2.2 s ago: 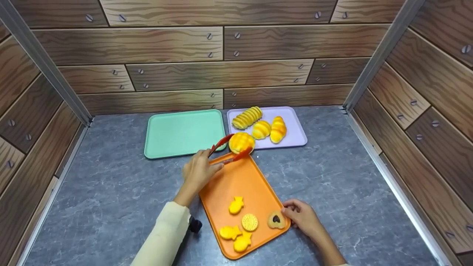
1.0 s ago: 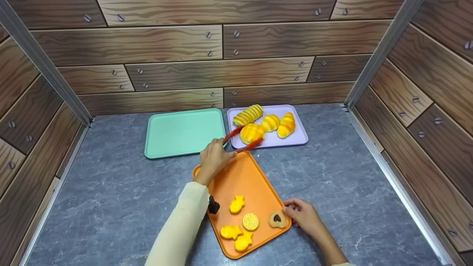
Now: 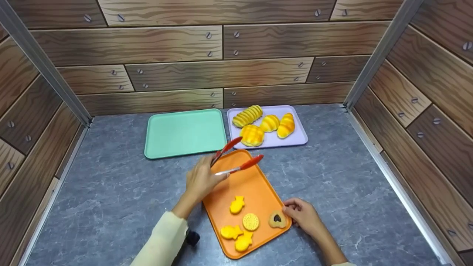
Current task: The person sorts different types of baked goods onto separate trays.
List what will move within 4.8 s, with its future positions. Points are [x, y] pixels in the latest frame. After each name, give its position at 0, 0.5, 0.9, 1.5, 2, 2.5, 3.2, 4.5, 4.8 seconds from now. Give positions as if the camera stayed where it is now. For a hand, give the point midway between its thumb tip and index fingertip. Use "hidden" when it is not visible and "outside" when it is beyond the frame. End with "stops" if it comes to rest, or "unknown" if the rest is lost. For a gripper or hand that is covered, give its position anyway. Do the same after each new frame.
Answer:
red-tipped metal tongs: [232, 160] [227, 181] [222, 205] [213, 219] [213, 216] [212, 215] [198, 178] [198, 148] [197, 152]
yellow fish-shaped biscuit: [236, 205] [236, 205] [236, 205] [236, 205] [236, 202] [236, 200] [219, 164] [215, 138] [215, 138]
left hand: [231, 167] [225, 189] [219, 211] [209, 226] [210, 224] [209, 223] [197, 189] [200, 157] [198, 162]

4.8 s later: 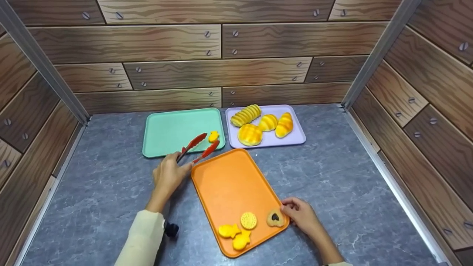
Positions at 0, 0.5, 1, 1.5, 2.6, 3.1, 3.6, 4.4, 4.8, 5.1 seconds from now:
red-tipped metal tongs: [195, 151] [203, 174] [217, 207] [219, 214] [217, 207] [212, 205] [198, 189] [185, 157] [186, 148] [188, 144]
round yellow cracker: [248, 220] [248, 220] [248, 220] [248, 220] [240, 199] [235, 196] [218, 176] [199, 144] [199, 137] [199, 134]
left hand: [196, 161] [203, 184] [214, 212] [216, 218] [214, 213] [210, 212] [196, 197] [185, 166] [188, 157] [189, 154]

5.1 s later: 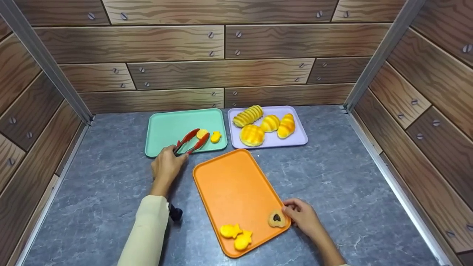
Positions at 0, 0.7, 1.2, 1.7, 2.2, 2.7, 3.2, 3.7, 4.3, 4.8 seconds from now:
red-tipped metal tongs: [191, 144] [189, 147] [204, 169] [233, 203] [244, 218] [246, 218] [248, 214] [249, 214] [237, 208] [206, 179]
brown heart cookie: [277, 219] [277, 219] [277, 219] [277, 219] [277, 219] [276, 217] [277, 213] [277, 213] [267, 203] [231, 169]
left hand: [191, 154] [189, 158] [203, 179] [229, 208] [239, 222] [241, 222] [243, 218] [244, 218] [233, 210] [203, 188]

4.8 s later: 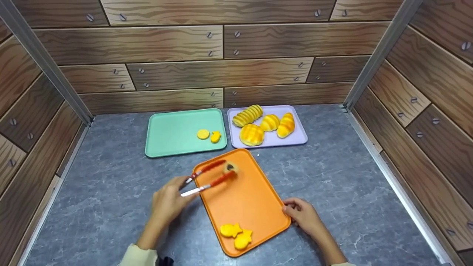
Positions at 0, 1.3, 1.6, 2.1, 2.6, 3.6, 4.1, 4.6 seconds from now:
red-tipped metal tongs: [206, 179] [168, 147] [168, 147] [174, 154] [197, 184] [197, 232] [200, 228] [201, 222]
brown heart cookie: [231, 168] [182, 135] stops
yellow fish-shaped biscuit: [231, 231] [231, 231] [231, 231] [231, 231] [231, 231] [231, 231] [231, 222] [230, 213]
left hand: [203, 187] [171, 159] [171, 160] [177, 166] [195, 193] [195, 237] [197, 233] [197, 227]

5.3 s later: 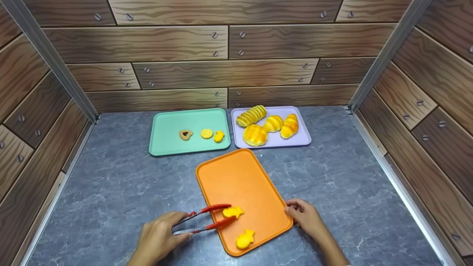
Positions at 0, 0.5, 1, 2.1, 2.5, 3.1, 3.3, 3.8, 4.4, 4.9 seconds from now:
red-tipped metal tongs: [203, 221] [203, 214] [204, 210] [195, 180] [179, 164] [178, 155] [178, 155] [185, 169] [211, 215] [217, 238]
yellow fish-shaped biscuit: [233, 212] [233, 205] [232, 202] [219, 168] [199, 148] [195, 141] stops
left hand: [199, 226] [200, 220] [201, 214] [191, 187] [179, 173] [179, 164] [179, 165] [184, 178] [205, 219] [214, 239]

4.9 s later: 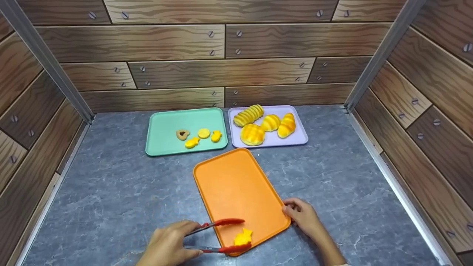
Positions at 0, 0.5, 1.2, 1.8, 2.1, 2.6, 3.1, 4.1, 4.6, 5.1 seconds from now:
red-tipped metal tongs: [214, 238] [212, 232] [211, 226] [201, 208] [192, 195] [173, 174] [155, 159] [155, 160] [159, 175] [158, 186]
yellow fish-shaped biscuit: [242, 238] [241, 229] [239, 220] [229, 199] [219, 183] [194, 157] [171, 142] stops
left hand: [211, 239] [208, 235] [207, 229] [197, 214] [189, 203] [172, 184] [156, 171] [157, 174] [161, 187] [161, 200]

